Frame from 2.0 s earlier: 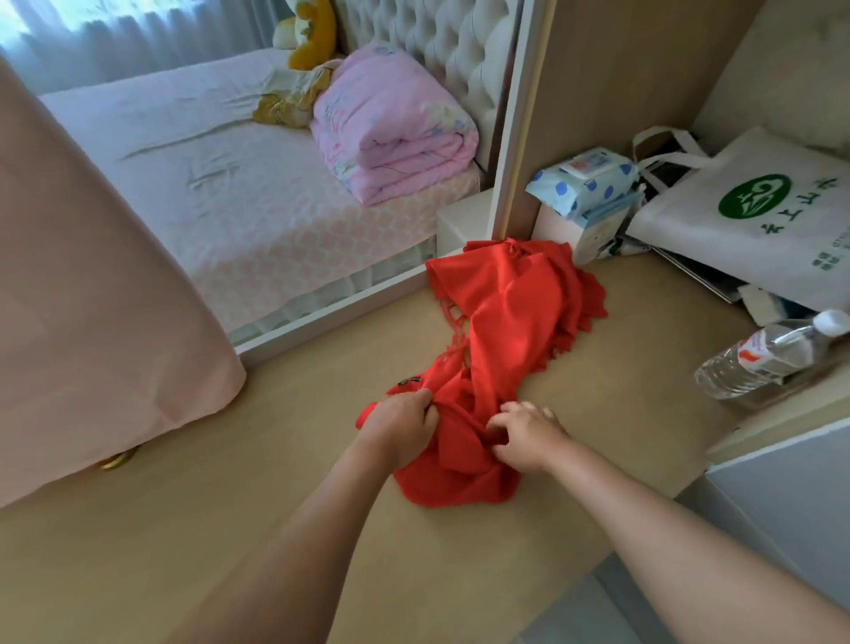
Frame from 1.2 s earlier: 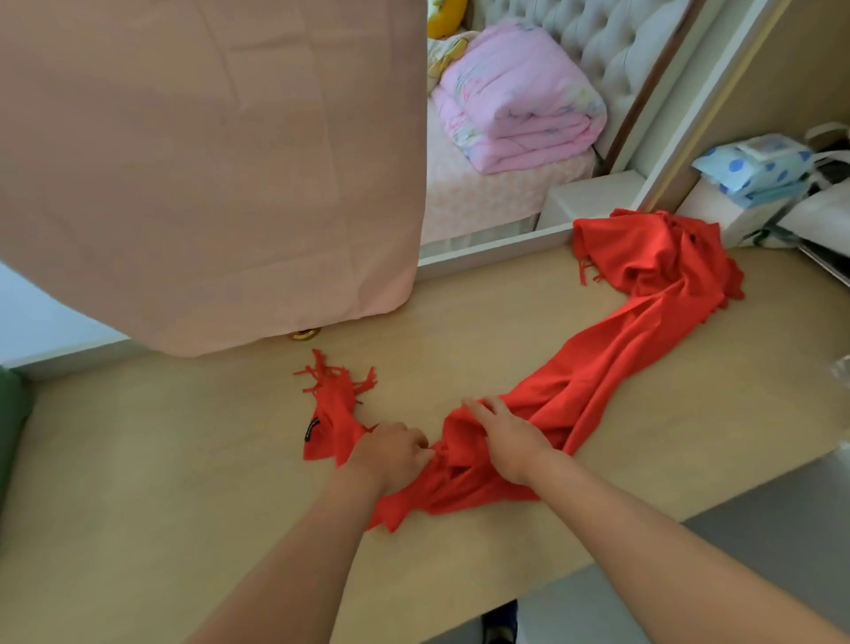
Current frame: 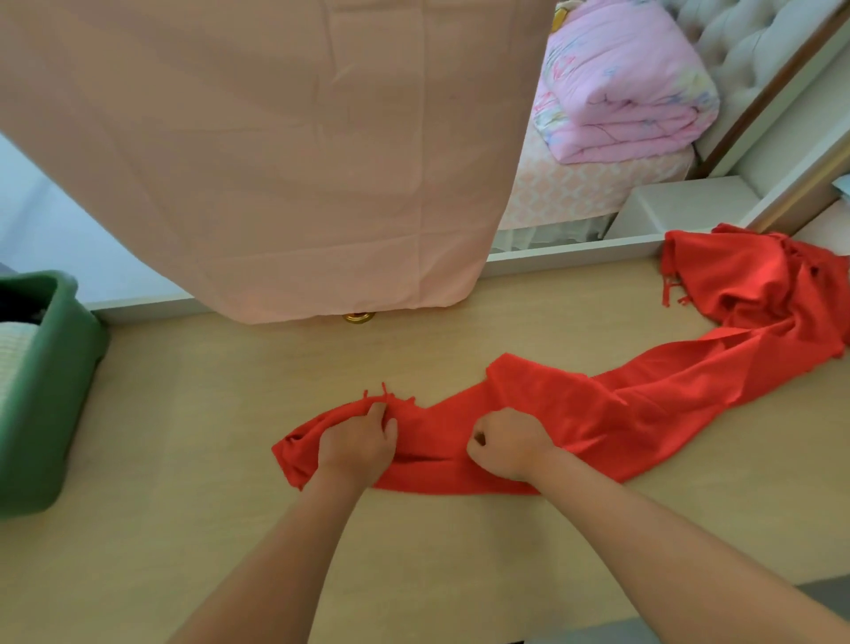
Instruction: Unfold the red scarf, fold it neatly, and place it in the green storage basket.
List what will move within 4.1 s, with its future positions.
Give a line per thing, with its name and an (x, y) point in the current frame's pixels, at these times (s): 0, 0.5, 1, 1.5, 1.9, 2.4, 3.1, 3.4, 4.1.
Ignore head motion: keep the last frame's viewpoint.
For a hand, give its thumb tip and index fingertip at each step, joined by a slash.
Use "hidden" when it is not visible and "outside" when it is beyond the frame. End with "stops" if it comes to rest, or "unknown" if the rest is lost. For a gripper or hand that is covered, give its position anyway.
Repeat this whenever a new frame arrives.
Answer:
red fringed scarf: (564, 412) (541, 415) (493, 379) (535, 380) (519, 391) (467, 427) (428, 435) (406, 434) (412, 424)
left hand: (392, 416)/(382, 397) (378, 401)/(366, 397) (355, 347)/(351, 310) (351, 410)/(331, 374) (284, 381)/(291, 376) (225, 516)/(237, 518) (196, 464)/(201, 475) (170, 496)/(169, 495) (231, 511)/(237, 441)
right hand: (472, 435)/(477, 441) (438, 403)/(439, 404) (516, 322)/(520, 309) (443, 425)/(423, 383) (429, 436)/(404, 412) (357, 497)/(368, 504) (297, 436)/(304, 444) (280, 389)/(287, 406) (305, 481)/(303, 434)

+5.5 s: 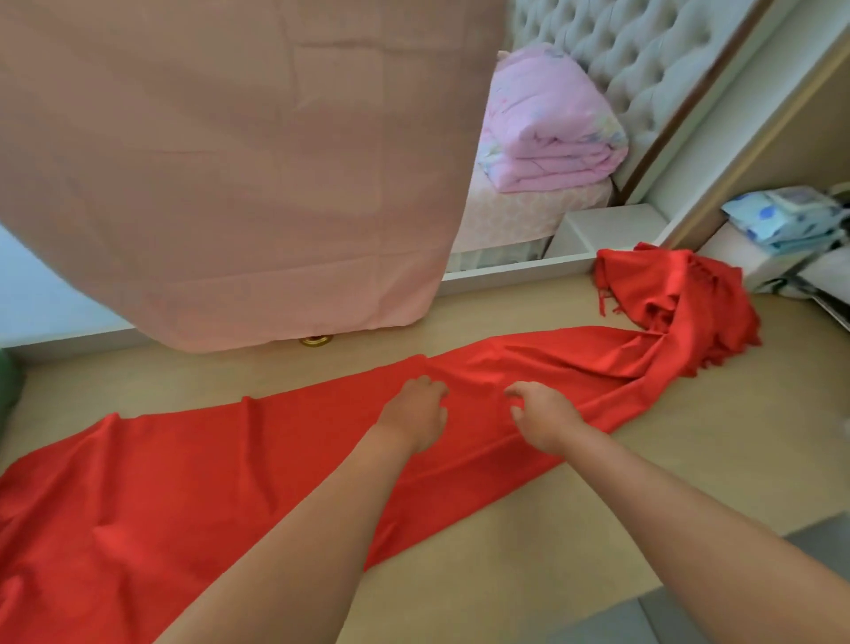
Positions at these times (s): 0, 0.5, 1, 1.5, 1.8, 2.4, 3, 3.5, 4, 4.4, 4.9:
red fringed scarf: (359, 445) (402, 416) (406, 432) (447, 443) (485, 436) (522, 408) (602, 425) (527, 403) (528, 395) (600, 423) (526, 403)
left hand: (443, 407)/(444, 389) (478, 388)/(463, 349) (494, 476)/(500, 470) (548, 475)/(536, 478) (610, 414)/(617, 408) (618, 359)/(619, 343) (604, 309)/(593, 314) (643, 390)/(642, 366) (636, 363)/(632, 336) (632, 322)/(638, 315) (623, 378)/(608, 354)
right hand: (515, 410)/(505, 394) (537, 411)/(529, 360) (584, 459)/(545, 435) (613, 464)/(598, 457) (672, 413)/(639, 397) (724, 378)/(730, 384) (776, 353)/(767, 356) (688, 358)/(684, 321) (670, 344)/(679, 314) (742, 315)/(725, 317) (660, 373)/(637, 355)

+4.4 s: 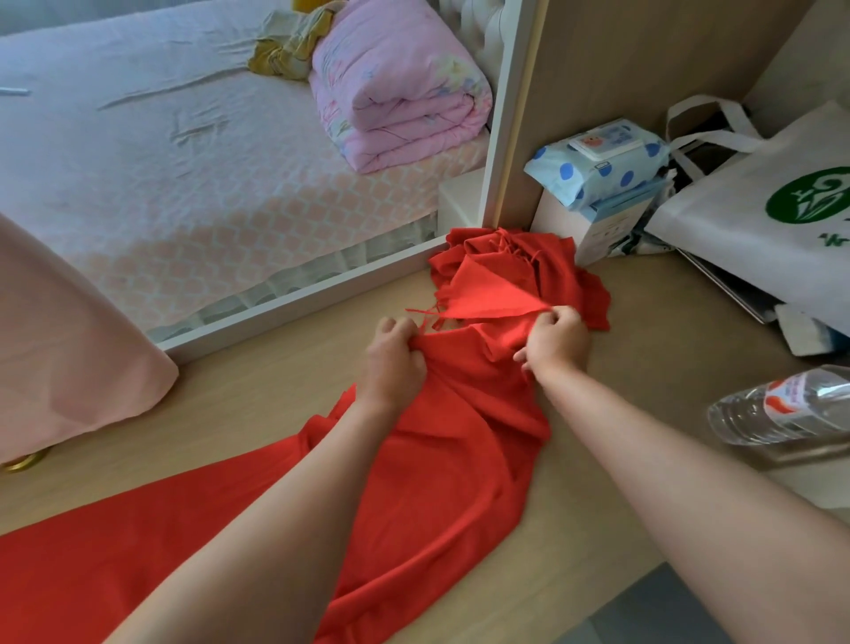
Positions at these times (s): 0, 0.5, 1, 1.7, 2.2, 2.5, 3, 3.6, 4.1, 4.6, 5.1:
red fringed scarf: (372, 505) (270, 502) (213, 562) outside outside outside outside outside outside (138, 641) outside
left hand: (409, 356)/(417, 344) (420, 424)/(407, 392) (341, 473)/(335, 427) outside outside outside outside outside outside outside outside
right hand: (549, 315)/(536, 317) (456, 413)/(434, 391) (377, 448)/(380, 404) outside outside outside outside outside outside outside outside

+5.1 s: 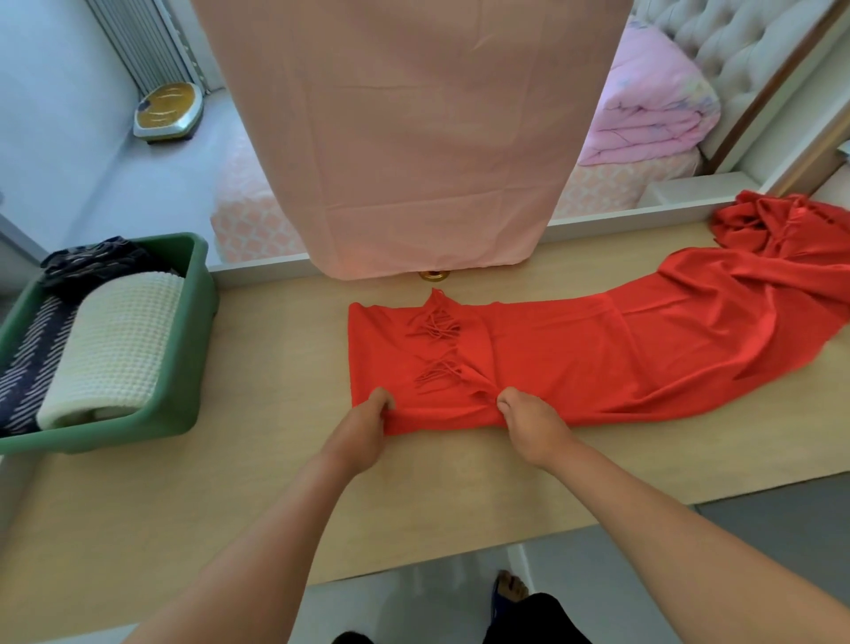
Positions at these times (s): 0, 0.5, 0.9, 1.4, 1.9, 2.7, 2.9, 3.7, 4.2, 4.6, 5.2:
red fringed scarf: (584, 359) (562, 367) (550, 380) (580, 359) (596, 359) (518, 365) (505, 358) (569, 320) (591, 324) (624, 323) (607, 342)
left hand: (372, 423)/(392, 411) (365, 465)/(382, 466) (395, 420)/(387, 377) (409, 389)/(402, 355) (451, 391)/(443, 378) (323, 390)/(314, 387) (299, 381)/(314, 354) (379, 349)/(384, 329) (412, 390)/(408, 355) (491, 436)/(476, 406) (453, 499)/(448, 486)
right hand: (502, 404)/(502, 411) (479, 450)/(496, 468) (431, 399)/(452, 385) (539, 342)/(527, 353) (525, 350)/(522, 341) (410, 360)/(419, 339) (394, 349)/(403, 334) (515, 283)/(514, 276) (534, 333)/(544, 333) (564, 331)/(569, 328) (528, 477)/(522, 448)

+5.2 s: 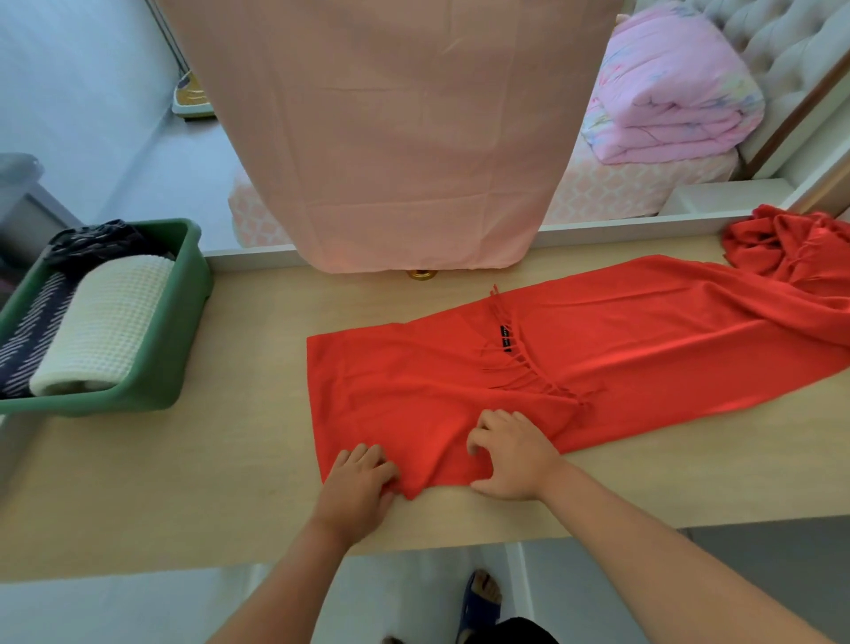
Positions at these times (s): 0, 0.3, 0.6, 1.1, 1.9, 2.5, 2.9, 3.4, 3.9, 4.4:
red fringed scarf: (571, 359) (560, 361) (557, 366) (546, 385) (485, 413) (505, 376) (482, 420) (482, 423) (472, 397) (477, 406)
left hand: (398, 498)/(397, 484) (368, 444)/(375, 448) (332, 482)/(358, 456) (347, 504)/(332, 525) (288, 456)/(266, 434) (391, 381)/(389, 379) (380, 365)/(379, 351) (383, 371)/(369, 345) (400, 494)/(389, 486) (389, 470)/(392, 432)
right hand: (474, 485)/(475, 456) (484, 422)/(477, 424) (488, 448)/(481, 439) (496, 482)/(489, 490) (384, 489)/(373, 465) (459, 386)/(463, 388) (435, 335)/(438, 337) (459, 364)/(459, 365) (429, 426)/(437, 432) (474, 438)/(495, 416)

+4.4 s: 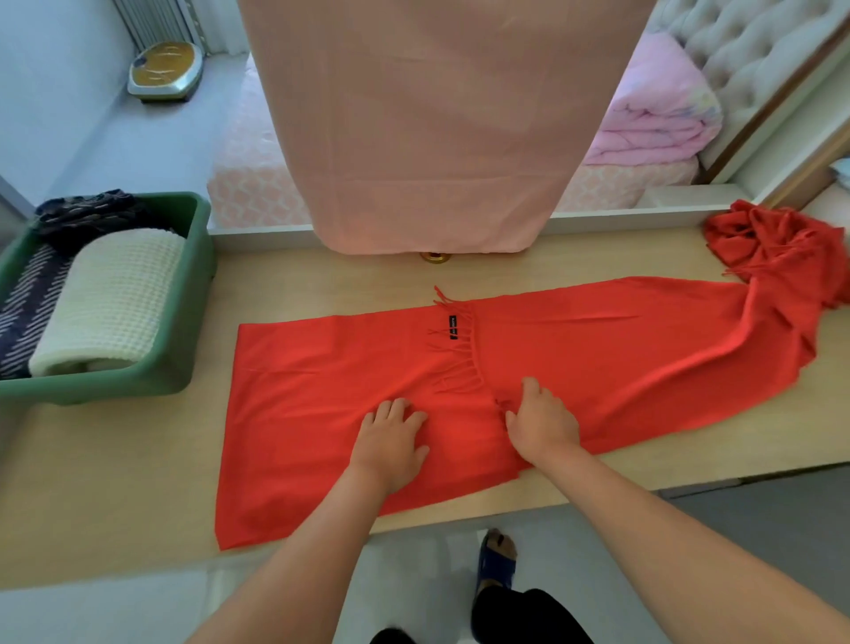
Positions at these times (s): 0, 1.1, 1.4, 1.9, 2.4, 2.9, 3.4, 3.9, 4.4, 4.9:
red fringed scarf: (511, 378) (582, 355) (615, 346) (630, 330) (648, 316) (567, 318) (492, 368) (510, 361) (505, 359) (506, 385)
left hand: (428, 444)/(426, 408) (699, 403)/(707, 351) (755, 387)/(740, 365) (783, 314)/(788, 296) (788, 306)/(813, 281) (684, 297)/(664, 298) (579, 361)/(563, 371) (625, 310)/(622, 298) (552, 304)/(565, 282) (513, 300)/(517, 298)
right hand: (508, 410)/(526, 389) (765, 400)/(743, 375) (797, 376)/(789, 382) (803, 331)/(797, 328) (805, 301)/(799, 301) (707, 305)/(705, 303) (640, 363)/(632, 360) (658, 306)/(638, 294) (616, 301)/(601, 281) (606, 286)/(584, 277)

